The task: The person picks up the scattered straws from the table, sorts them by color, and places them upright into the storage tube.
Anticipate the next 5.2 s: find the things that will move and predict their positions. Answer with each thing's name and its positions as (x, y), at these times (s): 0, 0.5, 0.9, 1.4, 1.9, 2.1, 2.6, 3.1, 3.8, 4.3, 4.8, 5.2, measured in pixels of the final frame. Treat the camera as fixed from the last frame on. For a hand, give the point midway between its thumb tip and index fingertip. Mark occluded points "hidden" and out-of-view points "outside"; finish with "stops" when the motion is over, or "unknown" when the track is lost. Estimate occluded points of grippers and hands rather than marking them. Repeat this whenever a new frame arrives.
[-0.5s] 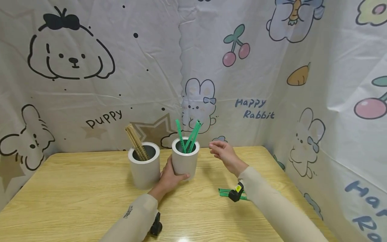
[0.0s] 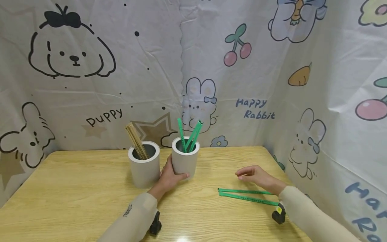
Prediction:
green wrapped straw: (247, 192) (250, 192) (247, 177) (223, 118) (199, 138) (197, 141) stops
green wrapped straw: (252, 200) (252, 200) (252, 200) (252, 200) (252, 200) (252, 200) (252, 200) (254, 200) (238, 137) (213, 116) (198, 126) (193, 132)
right hand: (234, 173) (246, 191) (241, 175) (218, 124) (198, 135) (207, 143) (240, 182) (246, 198) (234, 140) (210, 119) (197, 130) (192, 137)

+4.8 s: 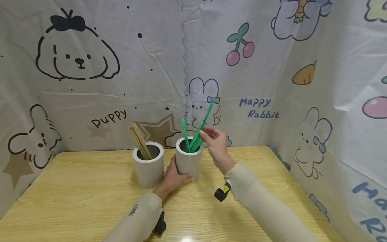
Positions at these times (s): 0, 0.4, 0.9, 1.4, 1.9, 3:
green wrapped straw: (201, 126) (196, 132) (179, 138) stops
right hand: (200, 130) (195, 137) (196, 141) (204, 145) (209, 152) (213, 162)

